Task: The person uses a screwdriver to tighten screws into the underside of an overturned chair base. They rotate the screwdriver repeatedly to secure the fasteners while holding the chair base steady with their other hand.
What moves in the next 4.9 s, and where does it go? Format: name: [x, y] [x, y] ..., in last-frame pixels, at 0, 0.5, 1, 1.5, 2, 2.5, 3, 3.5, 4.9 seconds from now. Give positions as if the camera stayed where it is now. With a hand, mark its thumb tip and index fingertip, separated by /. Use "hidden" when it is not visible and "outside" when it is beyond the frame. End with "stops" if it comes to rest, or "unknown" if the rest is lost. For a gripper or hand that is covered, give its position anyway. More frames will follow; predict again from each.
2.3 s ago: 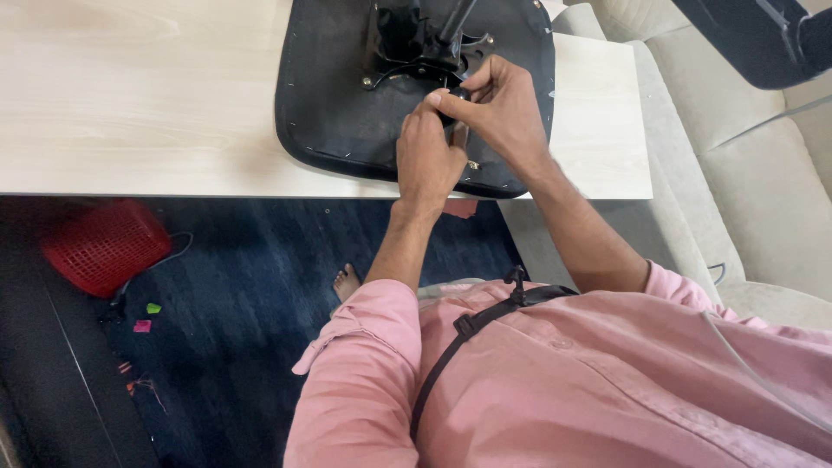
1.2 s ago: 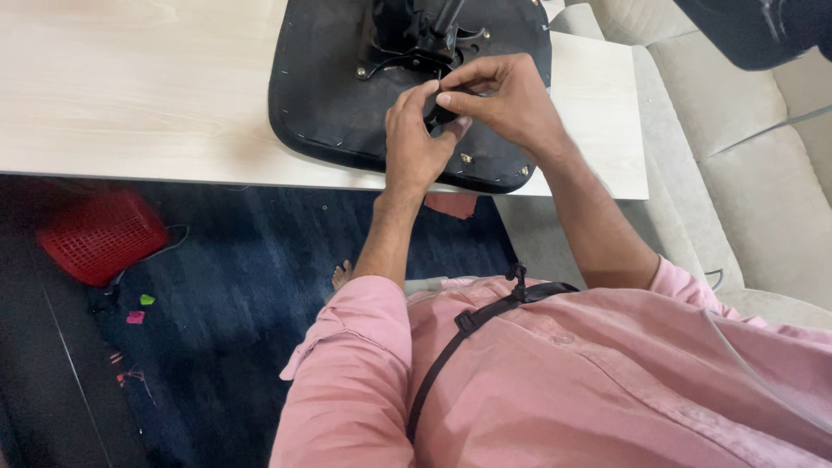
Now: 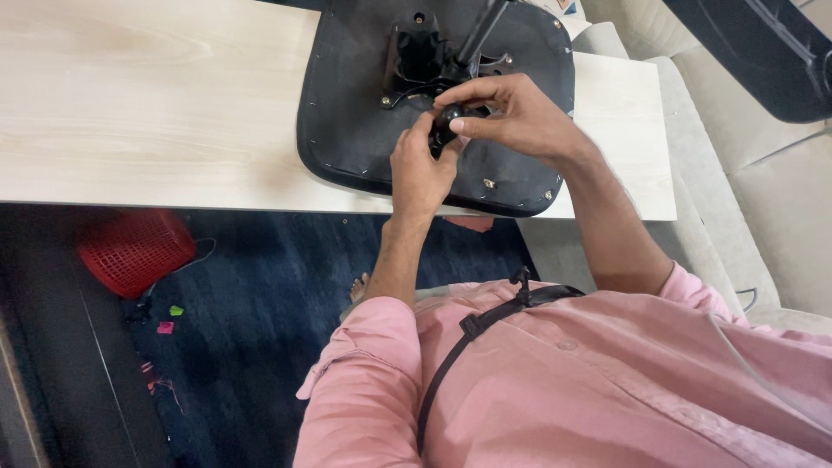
left hand: [468, 134]/[444, 115] [466, 139]/[447, 121] [468, 135]/[450, 117] [461, 137]/[444, 115] [461, 140]/[447, 116] [465, 143]/[446, 117] [462, 145]/[444, 116] [468, 146]/[444, 117] [477, 146]/[459, 121]
right hand: [454, 128]/[439, 103] [458, 124]/[442, 100] [462, 118]/[448, 99] [462, 127]/[444, 103] [463, 119]/[448, 96] [464, 122]/[454, 99] [461, 120]/[452, 99] [459, 127]/[454, 104] [462, 119]/[462, 101]

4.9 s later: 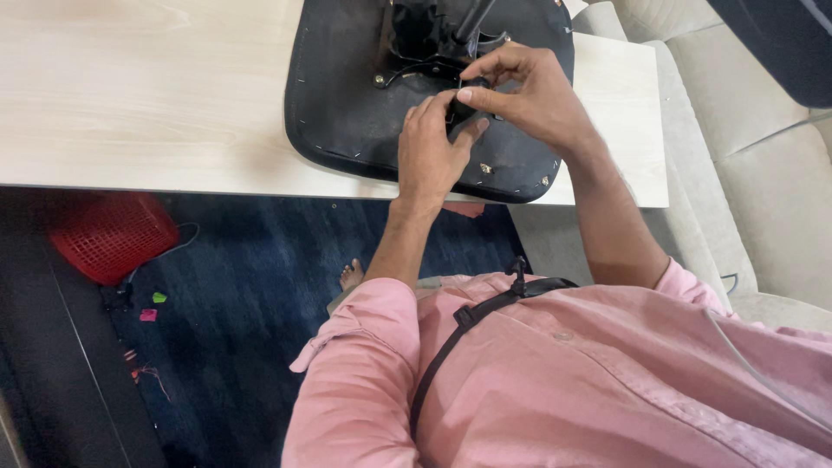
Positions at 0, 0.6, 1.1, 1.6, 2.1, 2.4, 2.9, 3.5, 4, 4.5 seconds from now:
black-handled screwdriver: [462, 104] [463, 97] [449, 91] [445, 101] [446, 96] [454, 97] [457, 88] [460, 92] stops
left hand: [479, 125]/[460, 99] [468, 110]/[456, 82] [458, 107]/[440, 80] [461, 113]/[441, 86] [462, 112]/[445, 86] [467, 111]/[452, 94] [467, 105]/[452, 83] [474, 102]/[454, 76] stops
right hand: [464, 96]/[464, 76] [471, 92]/[453, 71] [460, 90]/[443, 63] [457, 103]/[440, 75] [449, 99]/[444, 74] [446, 95]/[454, 66] [460, 94]/[464, 59] [469, 90]/[460, 66] stops

